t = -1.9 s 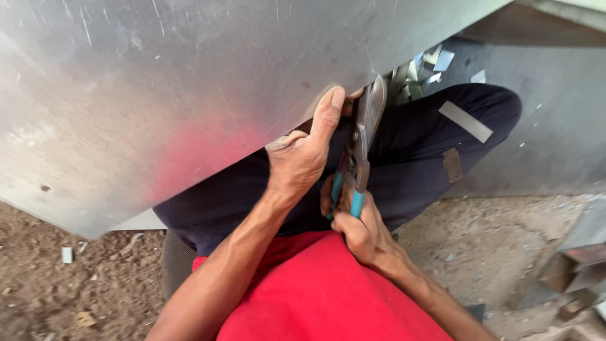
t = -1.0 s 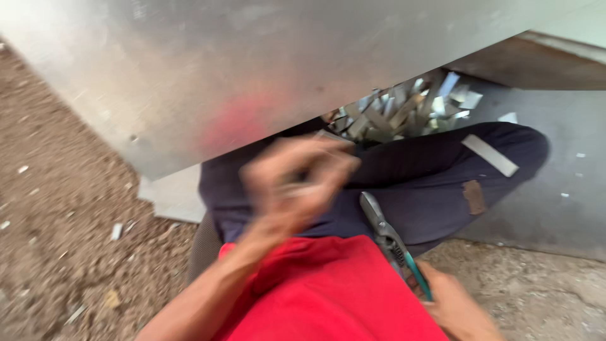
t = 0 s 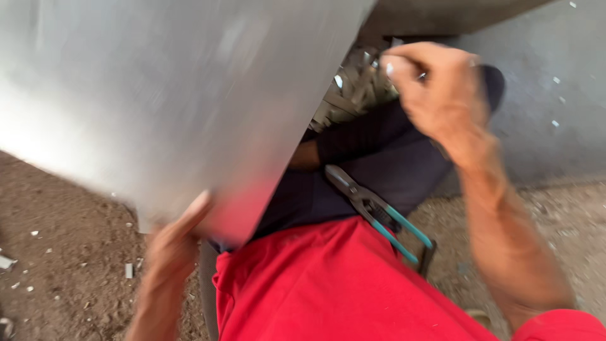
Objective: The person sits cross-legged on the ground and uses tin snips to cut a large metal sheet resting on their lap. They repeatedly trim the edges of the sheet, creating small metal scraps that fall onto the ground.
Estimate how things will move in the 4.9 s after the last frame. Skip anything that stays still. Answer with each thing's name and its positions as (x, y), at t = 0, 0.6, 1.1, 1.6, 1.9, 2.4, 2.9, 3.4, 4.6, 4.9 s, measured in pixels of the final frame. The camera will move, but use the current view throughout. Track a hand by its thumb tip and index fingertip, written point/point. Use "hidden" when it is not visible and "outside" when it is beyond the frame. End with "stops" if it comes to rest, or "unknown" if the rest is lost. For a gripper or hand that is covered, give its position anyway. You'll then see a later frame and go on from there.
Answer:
tin snips with teal handles: (374, 208) (374, 208) (374, 208) (374, 208) (374, 208) (374, 208) (383, 210) (410, 207) (367, 198) (306, 169)
large metal sheet: (180, 90) (208, 47) (182, 46) (207, 44) (201, 56) (193, 42) (250, 36) (294, 57) (266, 69) (157, 78)
small brown notched metal gauge: (417, 74) (378, 47) (383, 43) (389, 39) (384, 38) (392, 97) (398, 145) stops
left hand: (196, 206)/(206, 198) (301, 84)/(314, 105) (301, 93)/(312, 114) (306, 90)/(315, 107) (305, 89)/(313, 113) (306, 90)/(313, 112) (278, 103)/(273, 101) (396, 104)/(396, 109) (271, 137)/(271, 118) (130, 136)/(142, 136)
right hand: (395, 61)/(390, 63) (378, 47)/(386, 38) (389, 35)/(377, 29) (391, 41)/(389, 23) (389, 36)/(387, 36) (380, 38)/(361, 28) (423, 242)/(422, 214) (406, 241)/(399, 234) (377, 228)/(366, 223) (346, 207)/(326, 190)

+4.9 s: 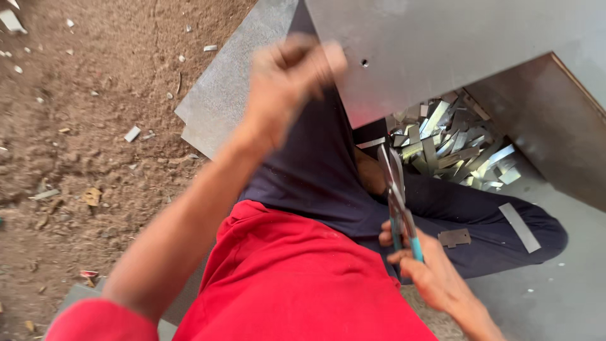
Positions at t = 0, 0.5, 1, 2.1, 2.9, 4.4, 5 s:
tin snips with teal handles: (398, 204) (356, 148) (368, 152) (392, 168) (360, 84) (466, 227) (451, 194)
large metal sheet: (445, 43) (386, 27) (397, 25) outside outside (525, 104) (418, 52)
left hand: (343, 54)/(339, 60) (314, 99)/(318, 98) (334, 115)/(331, 120) (359, 70)/(354, 96) (262, 62)/(274, 37) (535, 196)/(526, 194) (400, 128)/(394, 124)
right hand: (405, 262)/(386, 228) (374, 213)/(353, 176) (377, 199)/(376, 200) (410, 210)/(402, 207) (420, 131)/(401, 120) (433, 249)/(431, 236) (462, 236)/(461, 227)

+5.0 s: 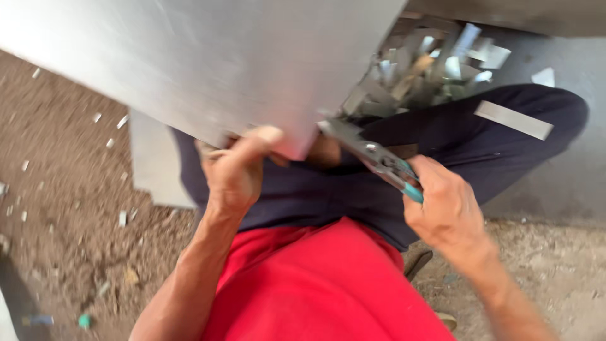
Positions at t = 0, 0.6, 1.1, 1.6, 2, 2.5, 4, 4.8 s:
tin snips with teal handles: (375, 158) (325, 101) (302, 90) (291, 91) (270, 121) (299, 106) (263, 138) (334, 243)
large metal sheet: (227, 57) (169, 34) (177, 55) (200, 51) (192, 64) (221, 42) (259, 22) hidden
left hand: (269, 133)/(263, 130) (183, 109)/(200, 105) (160, 114)/(178, 98) (182, 110)/(186, 96) (177, 108)/(178, 94) (161, 112)/(171, 101) (160, 122)/(164, 119) (252, 153)/(257, 124)
right hand: (410, 191)/(408, 181) (368, 152)/(345, 126) (350, 128)/(334, 113) (335, 140)/(312, 117) (293, 190)/(280, 175) (345, 141)/(324, 124) (295, 189)/(282, 177) unknown

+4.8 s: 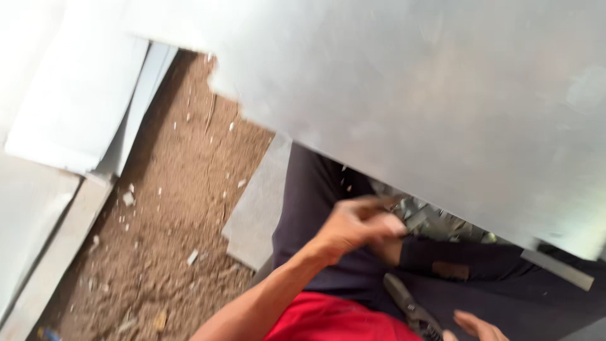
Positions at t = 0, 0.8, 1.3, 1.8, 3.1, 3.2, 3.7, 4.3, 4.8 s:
large metal sheet: hidden (478, 96) (478, 96) (545, 65) (542, 100) (535, 105) (480, 72) (447, 120) (487, 177)
small brown notched metal gauge: (451, 271) (451, 271) (451, 271) (451, 271) (451, 271) (451, 271) (451, 271) (451, 271) (505, 315)
left hand: (384, 223)/(387, 209) (503, 39)/(471, 62) (476, 115)/(482, 86) (478, 139)/(489, 99) (394, 140)/(433, 137) (390, 140)/(430, 138) (419, 175)/(471, 157) (368, 181)/(419, 159) (502, 289)/(577, 313)

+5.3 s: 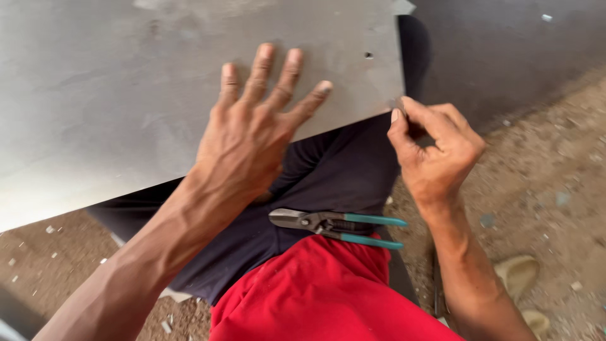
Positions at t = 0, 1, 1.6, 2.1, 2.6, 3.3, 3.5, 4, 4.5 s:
tin snips with teal handles: (331, 225) (331, 225) (331, 225) (331, 225) (331, 225) (298, 210) (296, 267) (331, 281) (397, 218)
large metal sheet: (180, 85) (164, 107) (169, 111) (150, 121) (85, 158) stops
small brown notched metal gauge: (400, 109) (269, 162) (379, 119) (368, 132) (360, 141) stops
left hand: (272, 130)/(325, 83) (269, 150)/(310, 87) (261, 137)/(303, 94) (267, 145)/(300, 90) (262, 192)/(255, 186) (248, 209)/(298, 217) (273, 237)/(308, 257) (294, 265)/(320, 283) (350, 221)/(355, 186)
right hand: (389, 104)/(399, 90) (302, 155)/(307, 149) (376, 125)/(381, 111) (369, 129)/(375, 121) (382, 228)/(388, 191) (345, 271)/(362, 270) outside (306, 282)/(309, 275) (373, 284)/(362, 254)

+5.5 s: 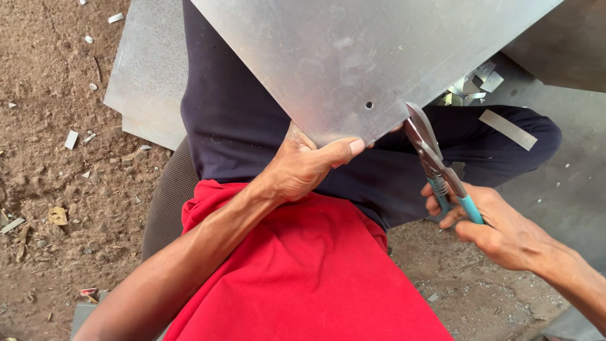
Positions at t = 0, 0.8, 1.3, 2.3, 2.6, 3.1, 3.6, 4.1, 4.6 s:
tin snips with teal handles: (437, 170) (489, 186) (512, 204) (539, 179) (555, 184) (482, 226) (551, 258) (580, 200) (571, 194)
large metal sheet: (365, 52) (447, 50) (532, 99) (550, 90) (540, 74) (439, 27) (572, 73) outside (600, 79)
left hand: (359, 142)/(349, 134) (434, 119)/(427, 111) (505, 156)/(498, 151) (495, 164)/(484, 164) (489, 171)/(479, 162) (446, 152)/(451, 133) (506, 154)/(494, 156) (570, 158)/(552, 146) (571, 156)/(555, 144)
right hand: (457, 226)/(430, 191) (438, 246)/(417, 205) (416, 246)/(414, 201) (437, 211)/(426, 204) (456, 209)/(445, 202) (418, 253)/(414, 247) (452, 265)/(449, 251) (456, 213)/(453, 196) (450, 210)/(448, 195)

